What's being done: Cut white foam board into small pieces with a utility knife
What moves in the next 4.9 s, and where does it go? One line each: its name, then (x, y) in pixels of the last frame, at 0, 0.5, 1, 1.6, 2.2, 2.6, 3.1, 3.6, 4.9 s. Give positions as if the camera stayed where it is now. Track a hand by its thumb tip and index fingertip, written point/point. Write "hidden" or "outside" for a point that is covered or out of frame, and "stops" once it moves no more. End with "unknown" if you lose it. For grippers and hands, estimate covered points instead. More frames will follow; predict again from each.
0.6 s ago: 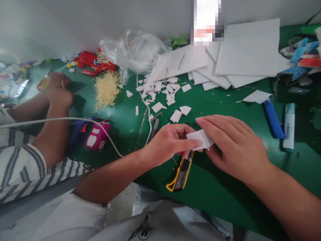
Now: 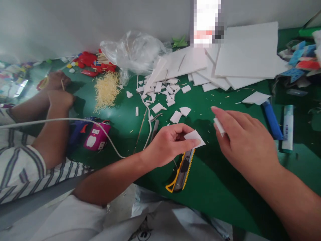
yellow utility knife: (183, 166) (183, 166) (183, 166) (183, 146) (177, 141) (179, 143) (183, 142) stops
small white foam piece: (195, 139) (192, 134) (197, 135) (209, 124) (203, 127) (203, 127) (205, 127) (204, 128) (202, 129)
white foam rectangle: (219, 127) (231, 117) stops
left hand: (202, 144)/(197, 142) (199, 137)/(193, 116) (197, 137)/(194, 120) (175, 157)/(186, 134) (174, 146)/(181, 130) (176, 145)/(186, 130) (178, 147)/(192, 132) (180, 146)/(194, 133) (180, 147)/(195, 134)
right hand: (220, 125)/(212, 107) (207, 135)/(205, 126) (202, 137)/(199, 128) (211, 128)/(211, 118) (204, 132)/(203, 125) (207, 130)/(204, 122) (210, 131)/(202, 120) (209, 131)/(201, 126) (209, 132)/(200, 126)

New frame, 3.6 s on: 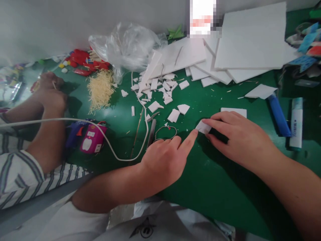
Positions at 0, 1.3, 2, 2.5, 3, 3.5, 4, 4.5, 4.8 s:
left hand: (179, 147)/(193, 132) (179, 147)/(195, 133) (176, 144)/(194, 132) (176, 144)/(194, 132) (177, 144)/(195, 132) (176, 145)/(196, 132) (172, 147)/(191, 135) (170, 148)/(189, 135) (169, 150)/(188, 136)

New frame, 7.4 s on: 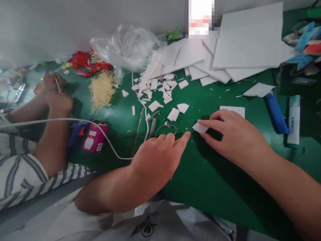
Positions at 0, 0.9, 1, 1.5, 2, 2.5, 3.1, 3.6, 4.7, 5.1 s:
yellow utility knife: (175, 144) (180, 140) (181, 140) (179, 143) (170, 143) (175, 140) (177, 140) (177, 140) (179, 139) (180, 139)
left hand: (166, 147)/(186, 134) (172, 144)/(193, 130) (173, 144)/(193, 131) (171, 146)/(188, 134) (163, 146)/(182, 133) (170, 143)/(188, 129) (172, 144)/(190, 130) (170, 144)/(191, 130) (173, 141)/(192, 130) (175, 140)/(192, 130)

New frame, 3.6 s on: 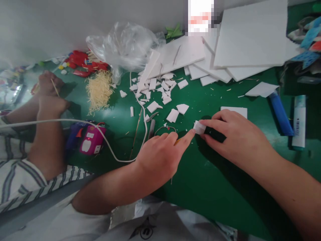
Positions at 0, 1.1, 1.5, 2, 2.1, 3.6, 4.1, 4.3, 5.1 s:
yellow utility knife: (177, 142) (179, 141) (180, 141) (182, 142) (182, 142) (167, 162) stops
small white foam piece: (200, 127) (200, 127) (200, 128) (200, 127) (200, 127) (201, 127) (197, 136) stops
left hand: (170, 146)/(191, 132) (172, 144)/(192, 132) (174, 142)/(193, 131) (176, 146)/(191, 133) (176, 146)/(191, 133) (190, 142)/(188, 138) (196, 142)/(190, 142) (196, 144)/(190, 142) (199, 142)/(191, 142)
right hand: (206, 130)/(199, 126) (206, 130)/(199, 125) (204, 131)/(199, 125) (203, 129)/(200, 127) (203, 130)/(200, 128) (207, 132)/(202, 124) (204, 140)/(197, 131) (206, 142)/(193, 133) (200, 144)/(194, 129)

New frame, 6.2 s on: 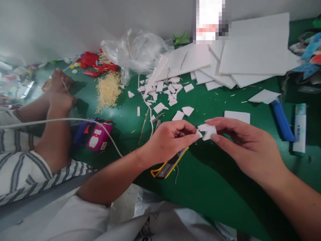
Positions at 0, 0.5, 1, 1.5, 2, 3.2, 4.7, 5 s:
yellow utility knife: (173, 159) (173, 159) (183, 151) (181, 136) (185, 138) (192, 140) (195, 142) (194, 142)
small white foam piece: (208, 131) (212, 125) (212, 127) (210, 127) stops
left hand: (200, 138)/(195, 138) (163, 105)/(165, 98) (180, 158)/(176, 154) (176, 140)/(181, 132) (182, 140)/(196, 129) (186, 142)/(200, 133) (191, 144)/(201, 133) (188, 144)/(200, 134)
right hand: (211, 133)/(204, 126) (216, 129)/(209, 120) (217, 129)/(207, 121) (211, 131)/(215, 123) (217, 131)/(209, 126) (217, 132)/(208, 126) (213, 127)/(208, 131) (212, 127)/(209, 132)

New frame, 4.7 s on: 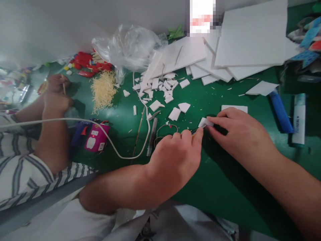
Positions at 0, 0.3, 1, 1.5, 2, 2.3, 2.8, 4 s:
yellow utility knife: (190, 139) (188, 139) (185, 140) (184, 141) (176, 140) (175, 135) (182, 140) (182, 138)
left hand: (188, 141)/(198, 129) (184, 141)/(197, 130) (180, 142)/(193, 132) (178, 143)/(192, 132) (176, 143)/(190, 130) (174, 138)/(186, 122) (182, 142)/(195, 128) (178, 141)/(194, 128)
right hand: (209, 122)/(206, 126) (209, 123)/(206, 128) (209, 123)/(207, 128) (210, 123)/(208, 128) (210, 124)/(206, 121) (210, 127)/(206, 118) (212, 126)/(206, 123) (211, 126)/(205, 122)

